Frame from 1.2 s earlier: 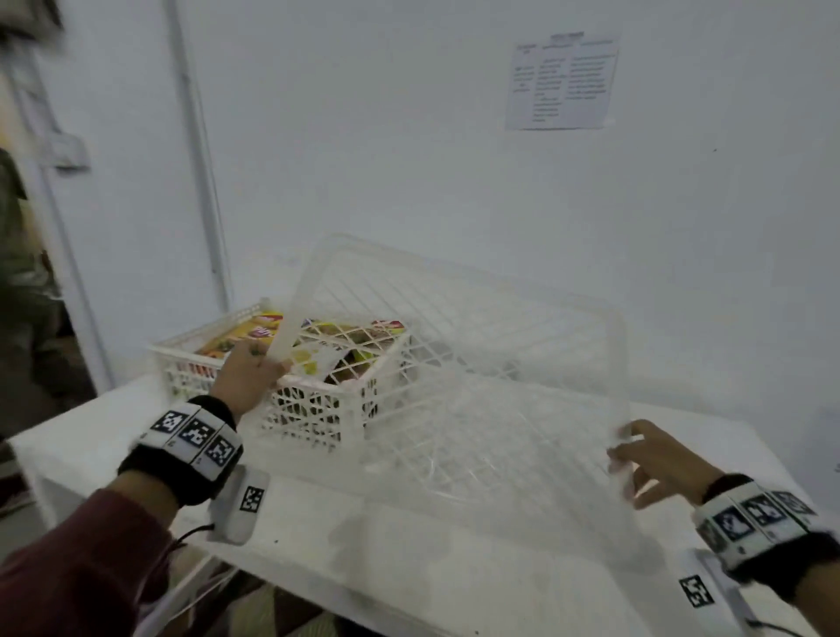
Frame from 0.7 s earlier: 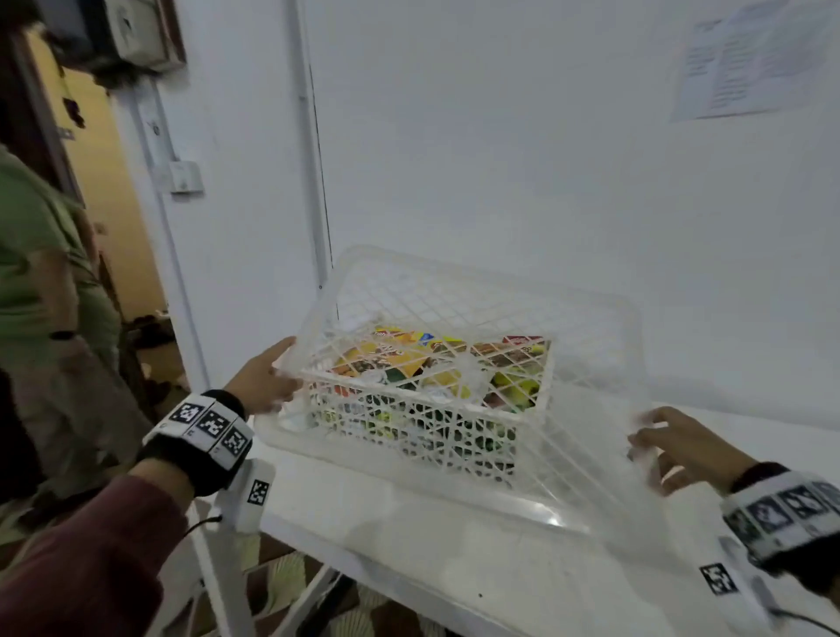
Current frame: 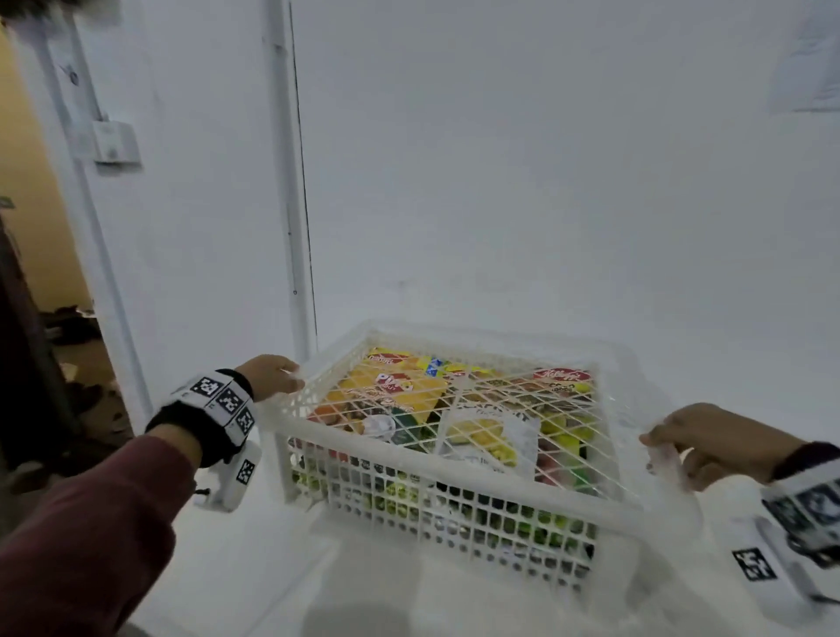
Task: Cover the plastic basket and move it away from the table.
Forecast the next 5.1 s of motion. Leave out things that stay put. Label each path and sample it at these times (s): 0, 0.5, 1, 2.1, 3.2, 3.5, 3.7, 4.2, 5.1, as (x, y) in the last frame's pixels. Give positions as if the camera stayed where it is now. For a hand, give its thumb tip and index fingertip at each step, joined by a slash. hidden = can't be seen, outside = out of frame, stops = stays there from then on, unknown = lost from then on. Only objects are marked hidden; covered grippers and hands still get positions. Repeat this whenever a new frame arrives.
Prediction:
translucent lattice basket cover: (472, 418) (448, 412) (450, 405) (439, 424) hidden hidden hidden hidden outside
white plastic basket of snacks: (446, 453) (446, 453) (447, 443) (438, 462) hidden hidden hidden hidden outside
left hand: (300, 381)/(293, 368) (305, 384)/(298, 374) (334, 359)/(321, 387) (328, 377)/(308, 381) outside outside unknown
right hand: (645, 448)/(665, 457) (620, 448)/(639, 460) (599, 417)/(629, 439) (588, 449)/(665, 488) unknown

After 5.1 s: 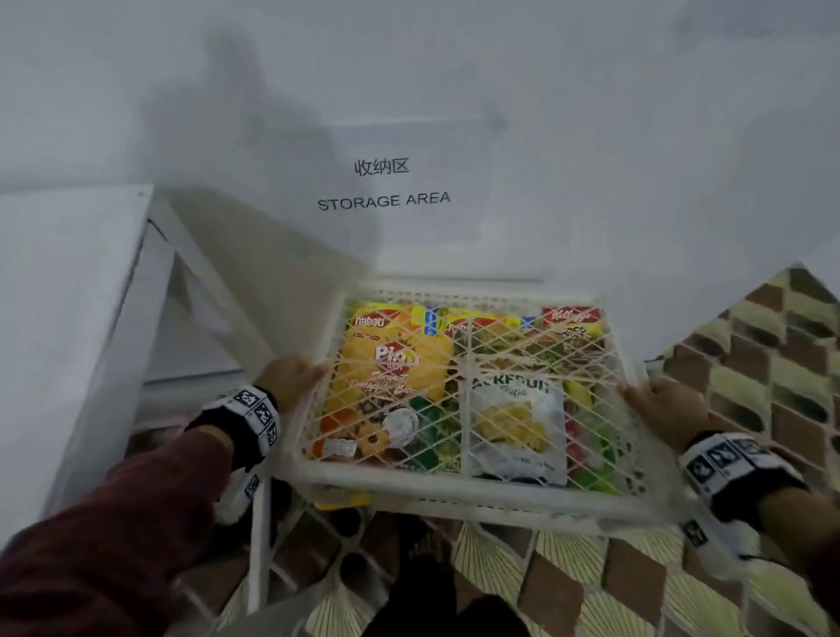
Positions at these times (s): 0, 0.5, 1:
translucent lattice basket cover: (470, 391) (427, 397) (427, 396)
white plastic basket of snacks: (467, 401) (428, 403) (426, 400)
left hand: (342, 352)/(302, 380) (320, 410)/(306, 427) (330, 414)/(318, 423)
right hand: (618, 383)/(646, 414) (527, 374)/(544, 393) (513, 377)/(527, 397)

